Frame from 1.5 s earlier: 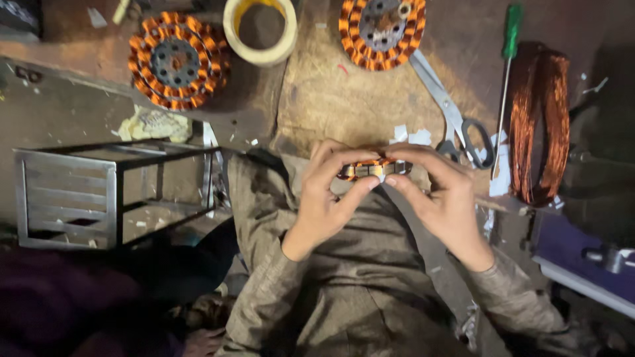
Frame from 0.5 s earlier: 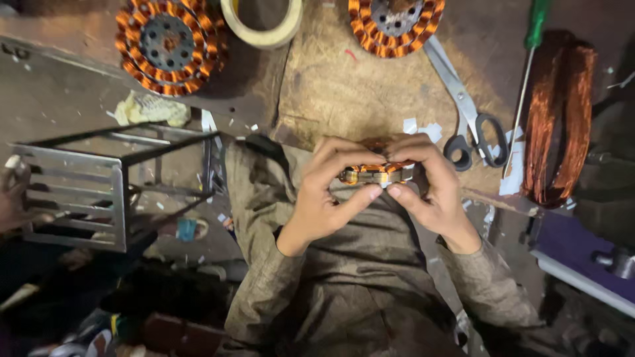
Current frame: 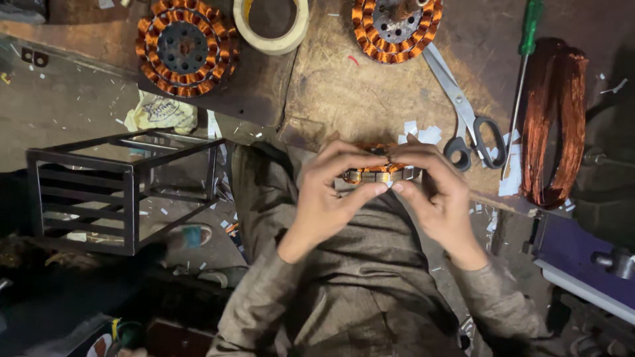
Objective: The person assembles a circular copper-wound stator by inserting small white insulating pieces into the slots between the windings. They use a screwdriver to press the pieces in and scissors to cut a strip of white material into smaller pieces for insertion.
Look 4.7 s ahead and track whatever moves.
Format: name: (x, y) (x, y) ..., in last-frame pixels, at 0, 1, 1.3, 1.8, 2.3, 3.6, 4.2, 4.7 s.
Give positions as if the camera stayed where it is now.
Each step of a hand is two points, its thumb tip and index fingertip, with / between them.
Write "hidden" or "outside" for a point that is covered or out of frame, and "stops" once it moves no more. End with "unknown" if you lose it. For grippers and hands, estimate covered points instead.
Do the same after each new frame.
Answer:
small copper-wound stator: (382, 173) (383, 158) (376, 147) (383, 146) (382, 144) (383, 138) (352, 104) (351, 100)
green-handled screwdriver: (520, 84) (520, 84) (538, 90) outside (588, 124) (572, 108) (519, 88) (481, 93)
small white insulating piece: (390, 182) (389, 160) (382, 146) hidden hidden hidden hidden hidden
left hand: (382, 188)/(378, 160) (367, 171)/(360, 145) (371, 158)/(361, 131) (387, 162)/(385, 129) (387, 160)/(383, 127) (393, 148)/(384, 113) (355, 87)/(328, 63) (331, 137)/(325, 140)
right hand: (392, 183)/(395, 160) (434, 160)/(430, 135) (524, 124)/(550, 105) (620, 135)/(591, 132) (455, 136)/(454, 127) (469, 131)/(456, 126) (509, 124)/(518, 124) (391, 183)/(396, 174)

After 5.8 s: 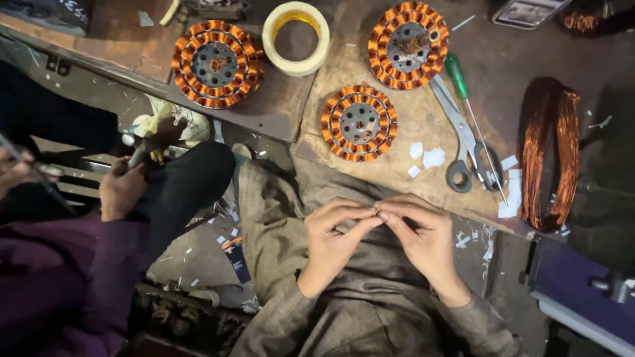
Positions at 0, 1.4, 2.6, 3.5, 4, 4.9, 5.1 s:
small copper-wound stator: (359, 123) (382, 181) (384, 180) (387, 188) (384, 185) (396, 175) (399, 170)
green-handled screwdriver: (474, 124) (474, 124) (474, 124) (474, 124) (585, 132) (536, 177) (363, 235)
small white insulating piece: (378, 211) (403, 195) (402, 187) (402, 199) (401, 184) hidden hidden
left hand: (376, 220)/(371, 209) (383, 192)/(373, 162) (390, 192)/(382, 170) (392, 205)/(372, 176) (390, 194)/(376, 165) (404, 190)/(398, 158) (405, 185)/(403, 153)
right hand: (385, 216)/(383, 208) (407, 198)/(410, 195) (412, 191)/(408, 188) (446, 172)/(456, 158) (546, 149)/(543, 146) (464, 179)/(465, 164) (400, 211)/(399, 197)

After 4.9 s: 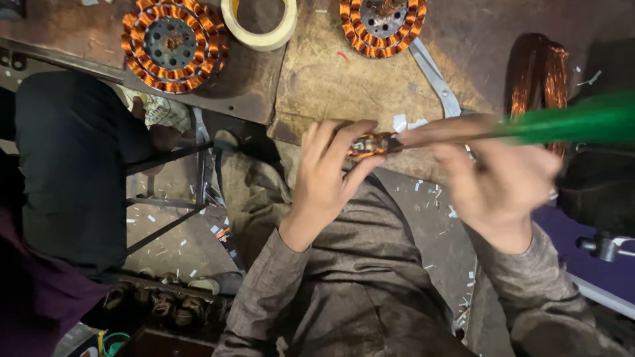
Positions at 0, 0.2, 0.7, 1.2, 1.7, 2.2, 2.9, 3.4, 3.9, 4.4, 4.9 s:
small copper-wound stator: (369, 146) (371, 141) (377, 129) (378, 130) (336, 98) (335, 104) stops
green-handled screwdriver: (506, 131) (336, 211) (554, 110) (530, 128) (484, 86) (459, 96) stops
small white insulating piece: hidden hidden hidden hidden hidden hidden hidden (373, 196) (374, 201) (373, 196) (399, 180)
left hand: (379, 160)/(370, 128) (380, 156)/(374, 122) (386, 143)/(376, 112) (386, 135)/(379, 105) (335, 80)/(314, 60) (332, 155)/(326, 149) (382, 197)/(378, 180) (365, 195)/(363, 191) (368, 200)/(367, 197) (373, 204)/(364, 194) (387, 187)/(371, 161)
right hand: (434, 141)/(436, 126) (374, 182)/(371, 168) (491, 111)/(487, 97) (490, 118)/(485, 113) (485, 106)/(494, 98) (404, 181)/(412, 161) (405, 195)/(408, 187) (379, 201)/(379, 194) (378, 207)/(381, 200) (380, 199)/(379, 191) (399, 171)/(400, 166)

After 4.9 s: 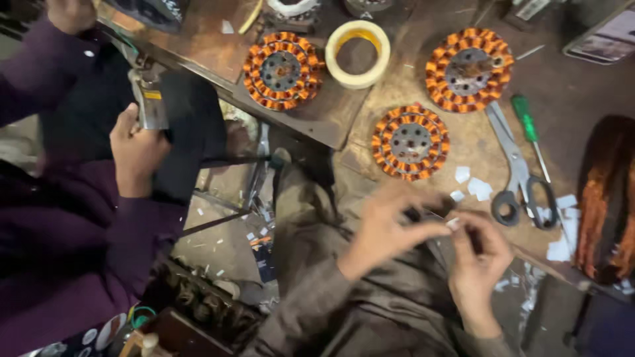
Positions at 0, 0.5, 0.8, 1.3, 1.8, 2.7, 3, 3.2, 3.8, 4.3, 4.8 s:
small copper-wound stator: (410, 143) (430, 163) (432, 186) (434, 193) (441, 195) (430, 201) (414, 189) (429, 192) (431, 186) (428, 180) (434, 182)
green-handled screwdriver: (542, 164) (542, 164) (542, 164) (542, 164) (542, 164) (542, 164) (542, 164) (530, 164) outside outside (613, 194)
small white insulating piece: (453, 224) (476, 175) (451, 203) (447, 210) (451, 205) (442, 211) (427, 192) (445, 198) (451, 191) (443, 182) (450, 187)
left hand: (446, 226)/(436, 198) (426, 163)/(418, 134) (428, 198)/(428, 174) (430, 218)/(430, 182) (439, 211)/(439, 182) (429, 219)/(421, 188) (408, 207)/(400, 176) (428, 207)/(421, 175) (432, 201)/(424, 171) (425, 193)/(415, 166) (431, 196)/(423, 168)
right hand: (455, 216)/(457, 211) (478, 177)/(490, 172) (455, 214)/(462, 208) (446, 218)/(454, 213) (446, 211)/(455, 205) (457, 225)/(471, 203) (530, 184)/(548, 168) (539, 181)/(550, 162) (633, 171)/(611, 169) outside/(622, 195) (530, 183)/(505, 191)

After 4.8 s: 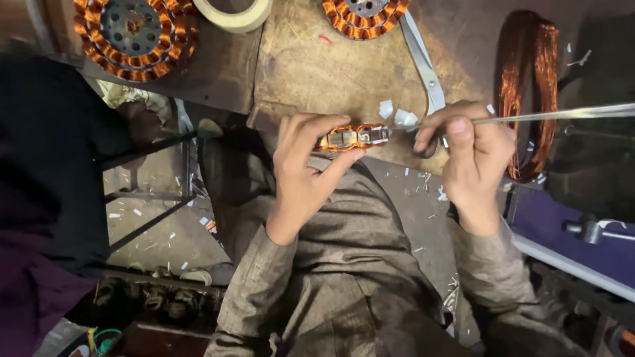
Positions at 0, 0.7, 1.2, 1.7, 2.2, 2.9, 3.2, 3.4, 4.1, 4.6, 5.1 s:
small copper-wound stator: (352, 138) (353, 138) (360, 125) (360, 118) (317, 74) (316, 97) stops
green-handled screwdriver: (541, 117) (489, 148) (556, 104) (527, 128) (487, 55) (505, 90) stops
black-handled scissors: (433, 87) (433, 87) (433, 87) (433, 87) (433, 87) (433, 87) (433, 87) (433, 87) (433, 87) (444, 110) (439, 125)
long white insulation strip: hidden hidden hidden hidden hidden hidden hidden hidden hidden outside (279, 317)
left hand: (359, 150)/(342, 121) (368, 152)/(352, 119) (371, 138)/(355, 110) (380, 130)/(365, 102) (322, 49)/(297, 33) (378, 175)/(375, 164) (392, 187)/(398, 147) (397, 184)/(396, 149) (331, 18)/(312, 4) outside (338, 231)/(334, 223)
right hand: (456, 114)/(435, 126) (378, 154)/(389, 145) (466, 108)/(439, 115) (431, 120)/(405, 118) (477, 101)/(492, 95) (409, 183)/(422, 157) (417, 171)/(426, 129) (413, 178)/(412, 161) (443, 175)/(445, 176) (455, 155)/(471, 144) (440, 173)/(464, 154)

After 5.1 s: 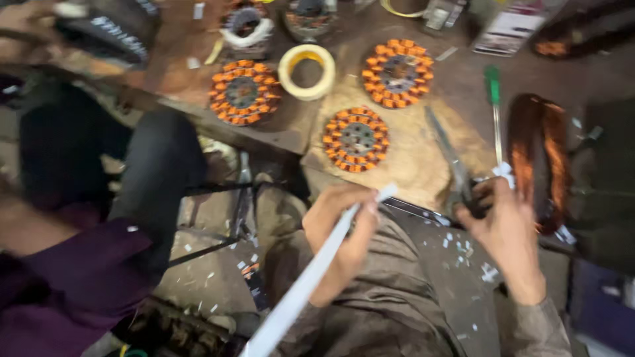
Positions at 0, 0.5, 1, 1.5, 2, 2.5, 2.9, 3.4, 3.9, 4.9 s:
black-handled scissors: (459, 174) (438, 234) (426, 223) (425, 226) (421, 224) stops
long white insulation strip: (319, 266) (371, 208) stops
left hand: (369, 206)/(366, 197) (410, 198)/(409, 193) (407, 198)/(408, 194) (402, 193)/(405, 188) (407, 196)/(405, 192) (403, 195)/(406, 189) (407, 196)/(404, 194) stops
right hand: (462, 210)/(481, 194) (411, 274)/(421, 257) (405, 272)/(409, 257) (406, 277)/(410, 256) (399, 270)/(406, 256) (403, 274)/(406, 257) (398, 268)/(407, 255) (399, 270)/(405, 266) (397, 268)/(408, 257) (395, 268)/(406, 259)

